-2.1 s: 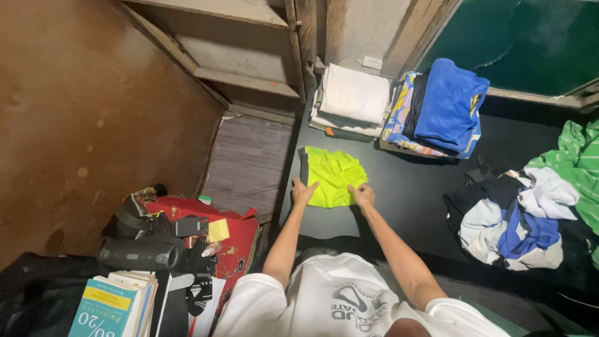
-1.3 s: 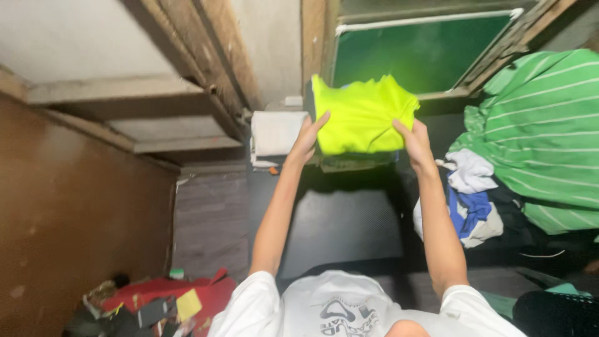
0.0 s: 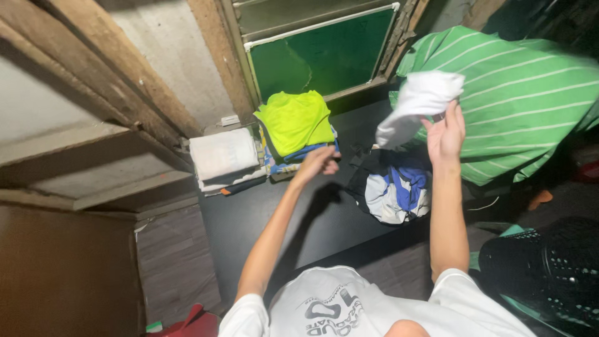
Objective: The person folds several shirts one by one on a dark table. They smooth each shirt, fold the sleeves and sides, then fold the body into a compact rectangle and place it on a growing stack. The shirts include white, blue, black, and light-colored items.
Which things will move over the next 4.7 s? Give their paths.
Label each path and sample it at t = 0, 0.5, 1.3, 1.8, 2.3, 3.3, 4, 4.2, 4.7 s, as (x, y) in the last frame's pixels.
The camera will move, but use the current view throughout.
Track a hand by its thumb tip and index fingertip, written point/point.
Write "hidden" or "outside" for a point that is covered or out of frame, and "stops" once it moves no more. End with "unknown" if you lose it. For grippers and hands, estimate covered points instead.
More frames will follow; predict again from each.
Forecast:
white sleeveless shirt: (421, 101) (332, 150) (301, 149) (285, 164) (276, 156) (316, 155) (356, 90) (365, 122) (303, 210)
left hand: (331, 146)/(339, 154) (267, 130)/(287, 114) (265, 167)/(266, 154) (229, 149)/(245, 149) (241, 147)/(245, 149) (222, 183)/(229, 176) (263, 72)/(257, 63) (261, 96)/(269, 90) (227, 214)/(211, 208)
right hand: (455, 102)/(447, 88) (369, 187)/(378, 144) (307, 160)/(304, 133) (288, 148)/(282, 136) (278, 164)/(285, 129) (352, 125)/(343, 120) (391, 74)/(392, 75) (364, 139)/(363, 130) (268, 274)/(258, 260)

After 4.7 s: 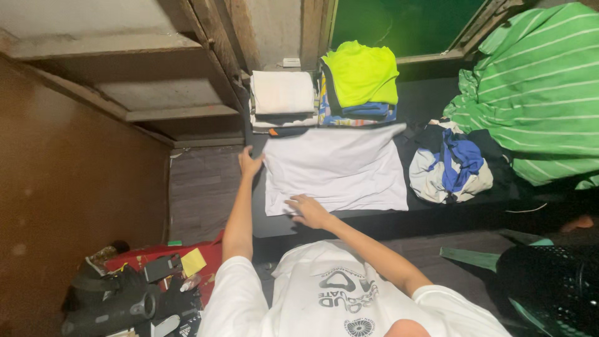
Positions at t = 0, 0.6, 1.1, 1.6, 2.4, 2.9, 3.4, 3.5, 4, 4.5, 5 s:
white sleeveless shirt: (335, 171) (331, 182) (325, 194) (329, 195) (324, 162) (321, 197) (318, 190) (319, 189) (318, 183) stops
left hand: (266, 152)/(252, 143) (274, 211)/(262, 206) (262, 236)/(252, 236) (262, 219)/(260, 218) (248, 197)/(243, 194) (253, 237)/(249, 235) (252, 237)/(252, 224) (252, 223)/(249, 216) (244, 176)/(241, 178) (246, 174)/(237, 179) (317, 200)/(306, 176)
right hand: (296, 218)/(289, 202) (389, 206)/(395, 211) (396, 212)/(400, 201) (399, 212)/(403, 214) (414, 192)/(413, 183) (399, 228)/(401, 224) (396, 191)/(398, 189) (394, 180)/(395, 177) (381, 147)/(383, 147) (375, 145)/(385, 144) (382, 181)/(391, 184)

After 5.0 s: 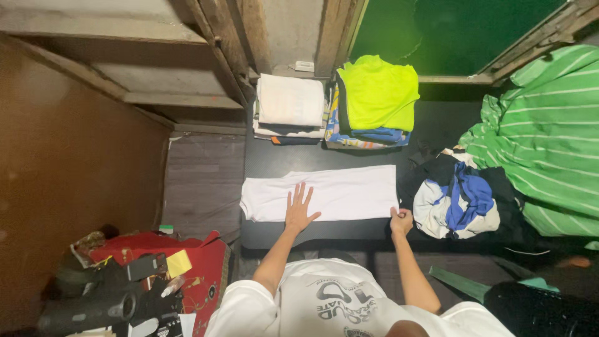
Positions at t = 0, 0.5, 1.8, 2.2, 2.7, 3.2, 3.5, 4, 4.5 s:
white sleeveless shirt: (323, 194) (299, 194) (272, 196) (310, 196) (283, 195) (284, 203) (292, 214) (286, 103) (287, 90)
left hand: (320, 213)/(310, 186) (288, 180)/(301, 174) (243, 204)/(231, 200) (281, 206)/(269, 195) (266, 197)/(262, 196) (277, 208)/(264, 216) (270, 205)/(266, 208) (249, 85)/(246, 82) (287, 83)/(280, 66)
right hand: (390, 202)/(399, 206) (316, 186)/(315, 178) (302, 197)/(309, 197) (339, 198)/(346, 198) (295, 171)/(299, 167) (286, 186)/(300, 179) (301, 205)/(305, 203) (311, 105)/(321, 95) (290, 86)/(297, 70)

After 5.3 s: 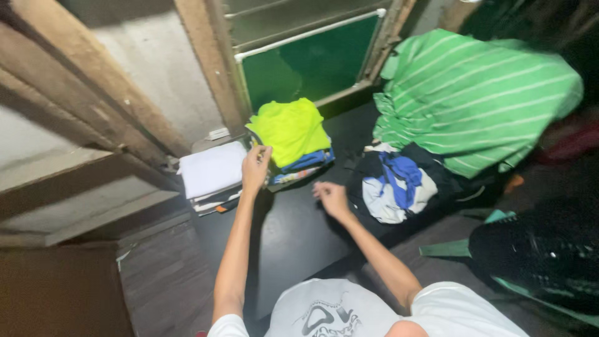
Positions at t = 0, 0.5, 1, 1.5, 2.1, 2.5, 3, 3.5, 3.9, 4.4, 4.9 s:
blue and white T-shirt: (391, 185) (386, 186) (385, 128) (325, 166) (275, 185) (274, 181) (284, 196) (314, 184) (321, 166) (353, 156) (335, 185)
left hand: (271, 149)/(267, 151) (336, 185)/(337, 195) (350, 152)/(371, 162) (276, 156)/(276, 138) (228, 181)/(217, 162) (222, 171)/(229, 166) (254, 189)/(263, 168) (226, 189)/(230, 176) (248, 189)/(243, 175) (265, 131)/(259, 131) (251, 148)/(262, 156)
right hand: (317, 184)/(315, 190) (407, 169)/(413, 173) (440, 152)/(425, 136) (430, 153)/(416, 144) (370, 138)/(374, 149) (327, 166)/(326, 153) (314, 154)/(305, 146) (364, 175)/(355, 156) (393, 127)/(389, 123) (445, 109)/(452, 123) (377, 225)/(390, 226)

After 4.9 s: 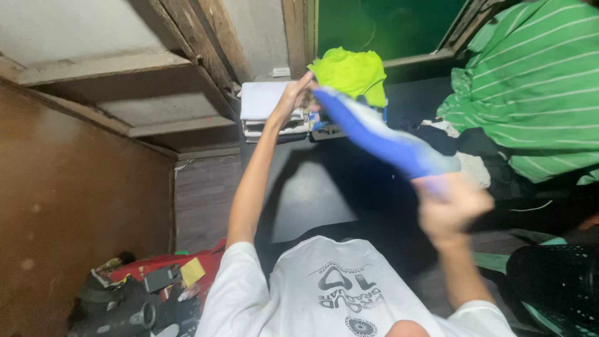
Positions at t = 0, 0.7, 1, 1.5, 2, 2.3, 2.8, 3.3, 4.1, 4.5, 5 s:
blue and white T-shirt: (384, 140) (318, 190) (314, 194) (314, 194) (316, 197) (315, 194) (311, 192) (309, 195) (310, 189) stops
left hand: (311, 79)/(319, 92) (262, 177)/(257, 169) (250, 203)/(243, 191) (251, 227)/(240, 227) (252, 231)/(252, 236) (266, 234)/(252, 238) (270, 251)/(270, 248) (256, 252)/(255, 243) (265, 223)/(274, 236) (274, 235)/(280, 217) (266, 190)/(260, 194)
right hand: (415, 181)/(429, 187) (306, 217)/(305, 209) (364, 199)/(382, 190) (373, 198)/(383, 205) (375, 218)/(389, 212) (376, 201)/(386, 198) (374, 197)/(379, 189) (377, 208)/(372, 203) (379, 200)/(369, 196) (383, 201)/(374, 189) (379, 190)/(378, 189)

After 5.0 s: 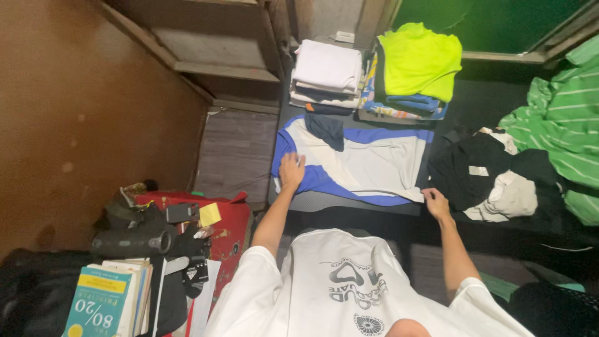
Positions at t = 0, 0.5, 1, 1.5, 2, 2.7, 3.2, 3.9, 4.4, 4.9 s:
left hand: (306, 154)/(298, 157) (297, 183)/(289, 182) (292, 160)/(285, 165) (322, 132)/(321, 116) (312, 124)/(305, 116) (305, 123)/(295, 125) (304, 132)/(297, 136) (313, 132)/(300, 124) (306, 139)/(298, 127) (316, 159)/(308, 158)
right hand: (421, 185)/(420, 184) (416, 194)/(422, 201) (408, 167)/(411, 168) (334, 134)/(343, 129) (308, 147)/(308, 142) (326, 143)/(331, 137) (331, 137)/(333, 135) (336, 127)/(342, 133) (338, 147)/(339, 152) (426, 195)/(434, 187)

